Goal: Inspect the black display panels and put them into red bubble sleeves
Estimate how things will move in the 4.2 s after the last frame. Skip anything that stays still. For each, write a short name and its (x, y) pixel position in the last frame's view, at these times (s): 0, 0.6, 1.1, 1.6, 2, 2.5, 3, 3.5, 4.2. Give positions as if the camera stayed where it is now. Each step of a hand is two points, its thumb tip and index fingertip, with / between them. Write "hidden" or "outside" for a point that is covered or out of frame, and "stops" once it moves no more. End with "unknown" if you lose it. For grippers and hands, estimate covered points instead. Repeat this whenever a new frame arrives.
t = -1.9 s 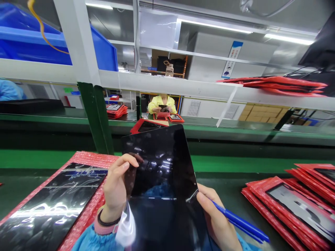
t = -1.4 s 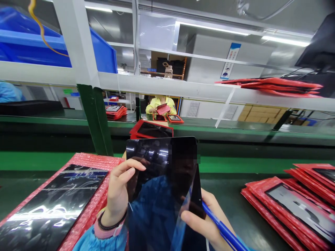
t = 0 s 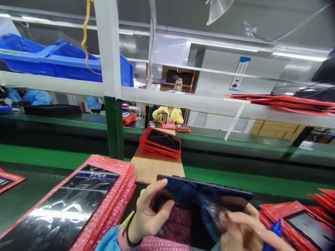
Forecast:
black display panel with clear film: (204, 209) (199, 209) (199, 213) (192, 209) (196, 210) (198, 213) (198, 213) (198, 217) outside
blue pen: (273, 236) (248, 208) (239, 203) (239, 204) (244, 204) (251, 205) (258, 209) (259, 208) (219, 230)
left hand: (168, 201)/(166, 179) (182, 212)/(158, 172) (187, 232)/(178, 189) (179, 211)/(178, 180) (183, 214)/(186, 185) (172, 192)/(183, 182) (174, 185)/(178, 180) (172, 181)/(177, 171) (151, 219)/(151, 196)
right hand: (222, 208)/(246, 221) (224, 192)/(239, 189) (215, 188)/(226, 183) (213, 186)/(222, 180) (216, 185)/(223, 177) (221, 188)/(226, 179) (224, 187)/(229, 182) (221, 186)/(228, 182) (202, 206)/(204, 199)

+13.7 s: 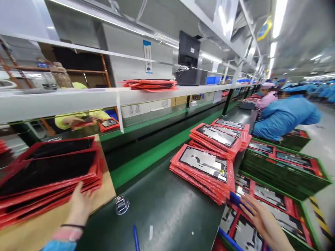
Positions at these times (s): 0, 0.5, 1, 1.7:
stack of black panels in red bubble sleeves: (52, 178) (82, 165) stops
stack of silver-backed panels in red sleeves: (203, 169) (203, 167) (206, 172) (218, 222)
right hand: (245, 195)/(243, 193) (222, 166)/(217, 167) (221, 168)/(218, 169) (253, 236)/(251, 234)

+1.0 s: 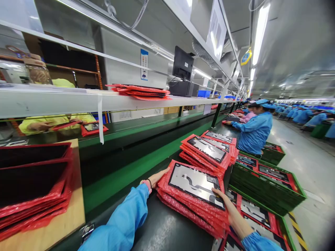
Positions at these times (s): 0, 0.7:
stack of silver-backed panels in red sleeves: (195, 190) outside
right hand: (211, 188)/(208, 187) outside

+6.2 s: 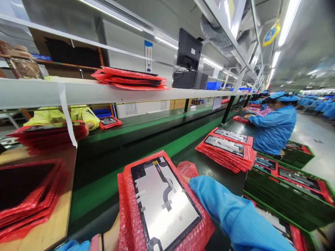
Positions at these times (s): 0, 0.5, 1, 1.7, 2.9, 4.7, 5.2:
stack of silver-backed panels in red sleeves: hidden hidden (160, 211) (160, 203) hidden hidden hidden

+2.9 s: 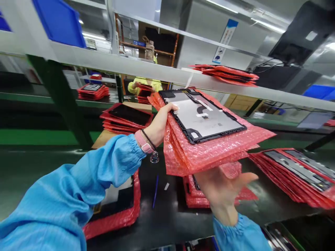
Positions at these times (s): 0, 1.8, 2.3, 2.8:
stack of silver-backed panels in red sleeves: (202, 122) (108, 180) (114, 168) (114, 168)
smaller stack of silver-backed panels in red sleeves: (204, 190) (204, 190) (204, 190) (207, 171)
right hand: (256, 164)/(211, 149) (104, 139)/(106, 141) (173, 131)/(172, 130) (218, 161)/(213, 161)

